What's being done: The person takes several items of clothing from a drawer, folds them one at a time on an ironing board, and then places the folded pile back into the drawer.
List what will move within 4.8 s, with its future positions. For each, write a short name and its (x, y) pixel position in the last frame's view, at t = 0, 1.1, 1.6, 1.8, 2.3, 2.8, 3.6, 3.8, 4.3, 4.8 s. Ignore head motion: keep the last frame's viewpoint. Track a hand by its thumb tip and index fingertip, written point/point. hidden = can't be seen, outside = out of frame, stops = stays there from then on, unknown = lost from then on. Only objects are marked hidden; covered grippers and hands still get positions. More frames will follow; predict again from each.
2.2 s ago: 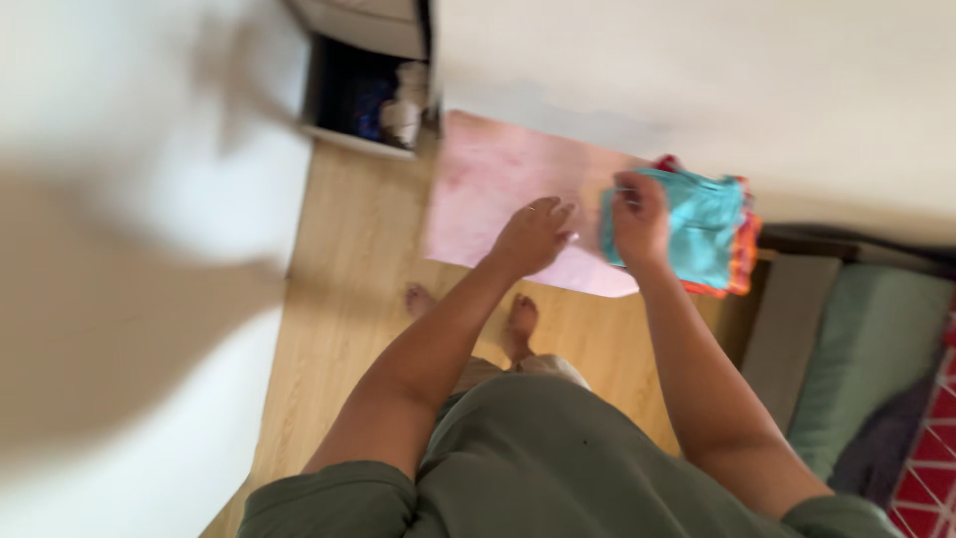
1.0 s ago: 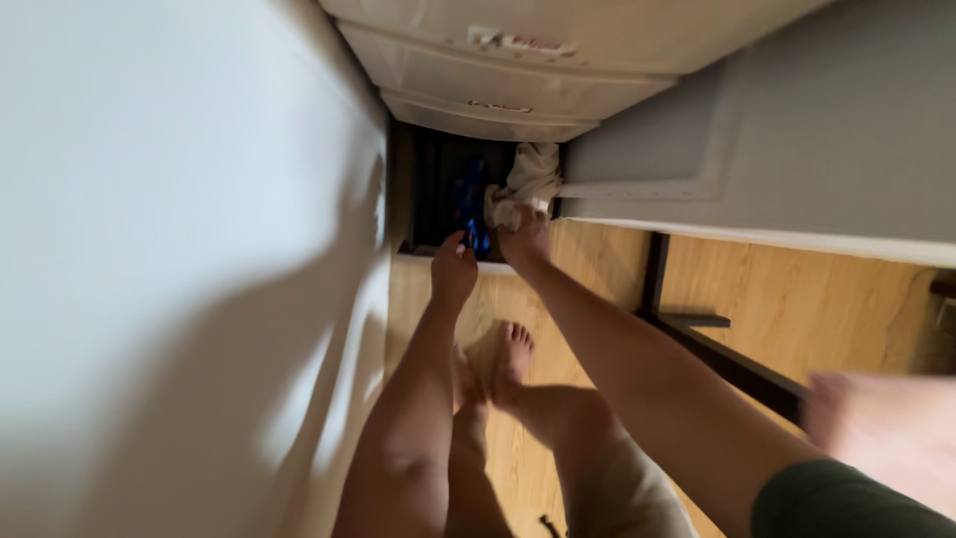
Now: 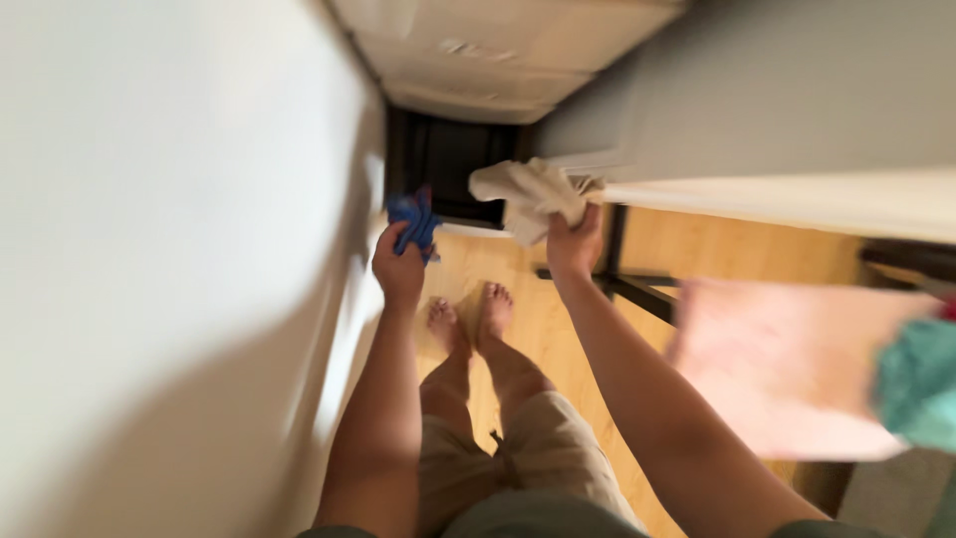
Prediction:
blue superhero print tank top: (414, 224) (879, 388) outside (917, 417) (790, 297) (801, 312) (920, 130) (889, 80) outside (895, 111)
beige T-shirt: (530, 194) outside outside stops
left hand: (412, 243)/(410, 223) outside outside outside (742, 309)/(722, 282) (701, 430)/(714, 365) outside outside outside (879, 147)/(806, 143)
right hand: (559, 214)/(581, 203) outside outside outside outside (740, 430)/(751, 412) outside outside outside outside

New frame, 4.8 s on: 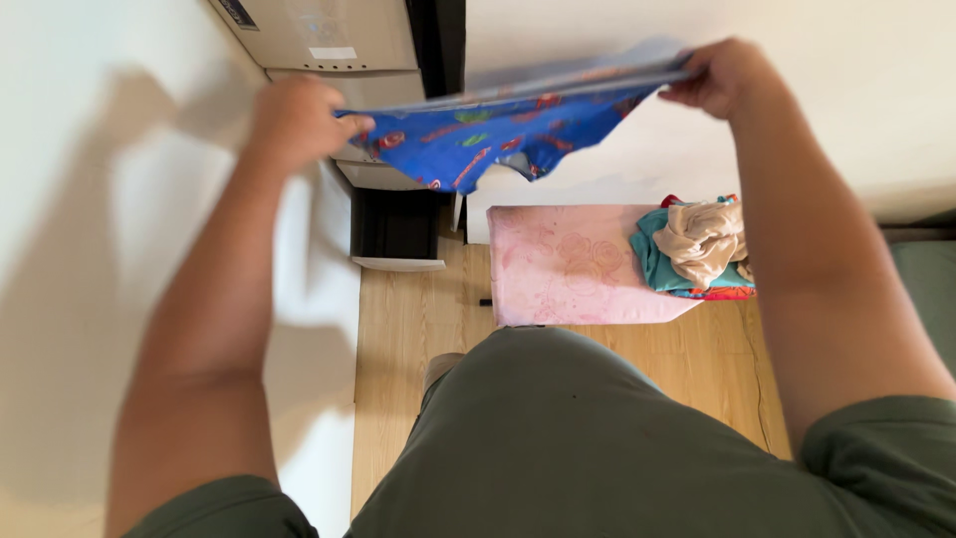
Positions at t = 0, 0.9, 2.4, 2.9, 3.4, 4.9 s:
blue superhero print tank top: (493, 131) (482, 239) (557, 209) (604, 213) (542, 239) (573, 301)
left hand: (364, 124)/(333, 125) (494, 336)/(515, 316) (458, 199)/(453, 180) (444, 245)/(432, 235) (419, 237)/(430, 231) (500, 279)/(489, 245)
right hand: (690, 58)/(676, 58) (637, 164)/(630, 158) (687, 158)/(688, 172) (727, 145)/(710, 151) (696, 211)/(648, 214) (648, 293)/(656, 277)

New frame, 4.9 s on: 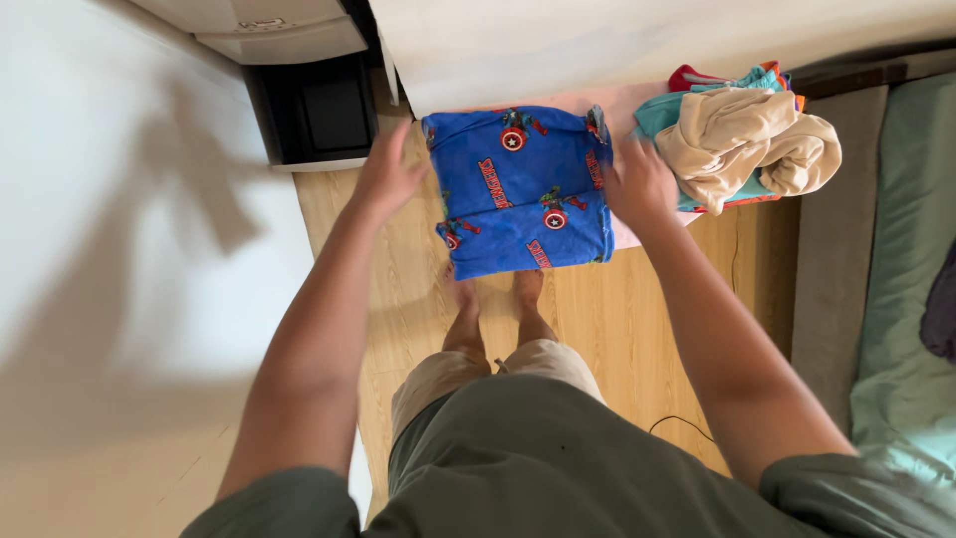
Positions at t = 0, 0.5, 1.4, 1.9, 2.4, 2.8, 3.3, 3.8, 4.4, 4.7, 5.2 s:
blue superhero print tank top: (518, 190) (489, 144) (500, 193) (594, 190) (489, 196) (500, 197) (527, 164) (473, 281) stops
beige T-shirt: (742, 145) (742, 145) (742, 145) (742, 145) (742, 145) (742, 145) (742, 145) (682, 136) outside (788, 59) (594, 43)
left hand: (426, 173)/(404, 129) (375, 73)/(373, 71) (467, 202)/(446, 153) (606, 211)/(592, 151) (415, 174)/(450, 172) (470, 201)/(453, 190) (446, 181)/(484, 156) (482, 267)/(481, 266) (781, 185)/(827, 38) (638, 62)/(631, 39) outside
right hand: (609, 169)/(618, 145) (607, 63)/(613, 51) (597, 178)/(602, 164) (733, 169)/(729, 148) (503, 206)/(516, 171) (549, 189)/(552, 170) (505, 245)/(490, 220) (709, 133)/(741, 120) unknown

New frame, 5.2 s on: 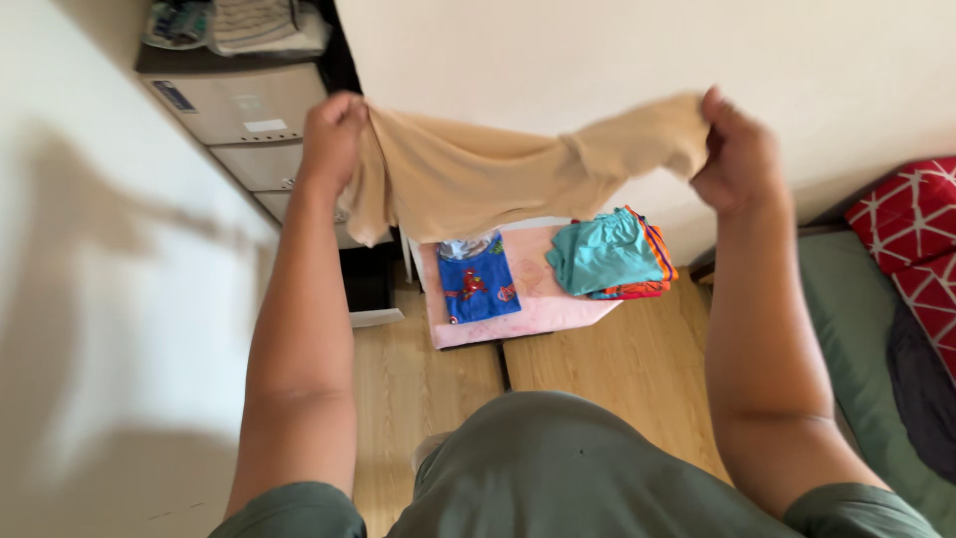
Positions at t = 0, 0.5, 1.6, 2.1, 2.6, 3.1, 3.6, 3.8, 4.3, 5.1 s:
beige T-shirt: (508, 172) (483, 236) (416, 205) (395, 208) (429, 240) (485, 174) (510, 244) (506, 231) (491, 179) (510, 269)
left hand: (375, 110)/(382, 116) (472, 141)/(468, 107) (330, 51)/(316, 40) (226, 122)/(226, 116) (253, 152)/(262, 155) (301, 165)/(310, 160) (383, 314)/(381, 313) (368, 266)/(364, 268) (332, 200)/(330, 200) (393, 360)/(388, 362)
right hand: (723, 89)/(694, 94) (558, 76)/(544, 90) (548, 256)/(550, 245) (608, 229)/(601, 223) (599, 183)/(588, 183) (697, 145)/(672, 147) (641, 255)/(643, 257) (651, 220)/(647, 216) (666, 167)/(664, 167) (644, 295)/(652, 294)

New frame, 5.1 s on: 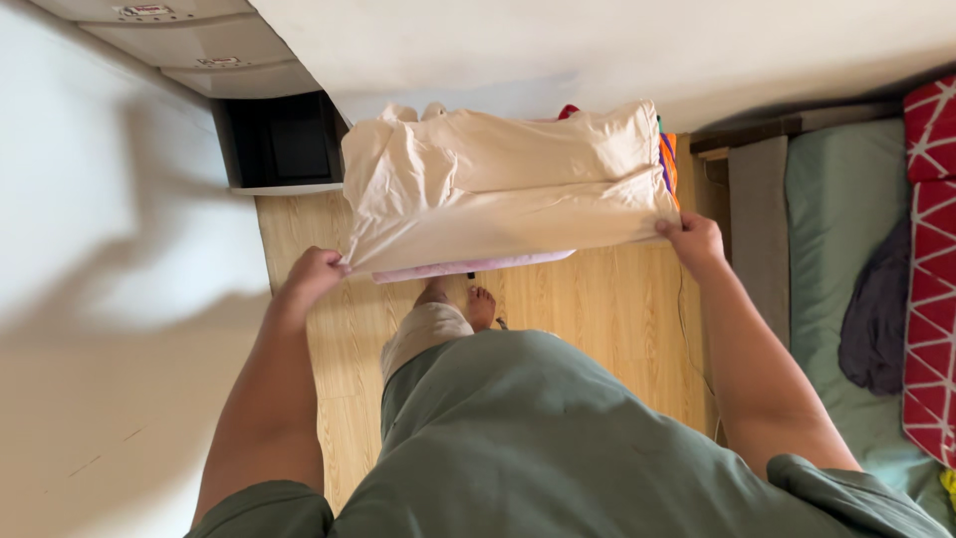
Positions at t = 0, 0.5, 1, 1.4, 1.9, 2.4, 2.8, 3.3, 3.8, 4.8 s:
beige T-shirt: (505, 187) (516, 215) (516, 211) (503, 190) (507, 203) (482, 195) (479, 191) (438, 205) (450, 211) (444, 210)
left hand: (348, 269)/(342, 269) (398, 139)/(390, 144) (380, 128)/(376, 112) (335, 134)/(329, 105) (364, 210)/(364, 182) (507, 211)/(528, 192) (529, 190)/(537, 175) (478, 190)/(473, 173) (459, 218)/(454, 192) (411, 223)/(408, 205)
right hand: (660, 227)/(668, 226) (666, 139)/(657, 110) (640, 131)/(640, 119) (664, 117)/(669, 111) (654, 175)/(674, 150) (621, 185)/(641, 154) (604, 163)/(611, 141) (526, 212)/(546, 202) (547, 207)/(558, 208) (494, 217)/(515, 204)

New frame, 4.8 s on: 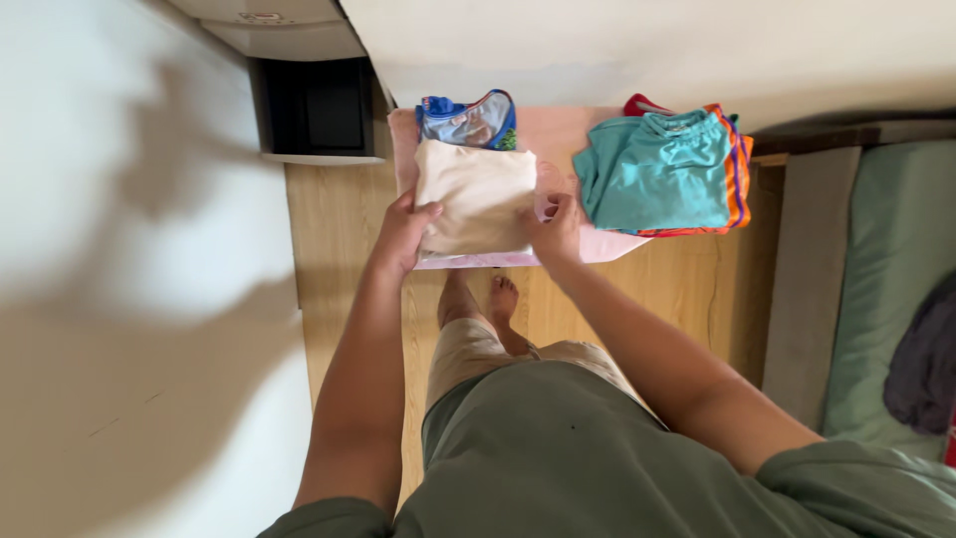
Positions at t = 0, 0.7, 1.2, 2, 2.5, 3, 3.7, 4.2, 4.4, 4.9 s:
blue superhero print tank top: (466, 123) (466, 123) (466, 123) (466, 123) (466, 123) (466, 123) (466, 123) (466, 123) (466, 123) (424, 105)
beige T-shirt: (476, 197) (431, 237) (468, 157) (473, 178) (473, 178) (473, 178) (473, 178) (473, 178) (473, 178) (506, 129)
stack of teal and orange shorts: (662, 170) (662, 170) (662, 170) (678, 163) (599, 111) (257, 212) (231, 207) (583, 163) (618, 180) (583, 191)
stack of orange-green and red shirts: (642, 105) (642, 105) (642, 105) (642, 105) (666, 177) (607, 154) (427, 178) (413, 184) (435, 176) (446, 169)
left hand: (441, 207)/(439, 188) (345, 208)/(409, 225) (441, 186)/(438, 153) (706, 232)/(735, 160) (554, 71)/(559, 48) (234, 189)/(225, 173) (238, 205)/(237, 199) (561, 209)/(538, 150) (408, 185)/(372, 184) (437, 184)/(429, 192)
right hand: (526, 209)/(549, 197) (450, 299)/(425, 271) (496, 236)/(470, 217) (740, 187)/(741, 189) (702, 198)/(703, 189) (629, 165)/(621, 142) (470, 209)/(484, 191) (615, 127)/(566, 107) (653, 149)/(613, 130) (535, 209)/(534, 209)

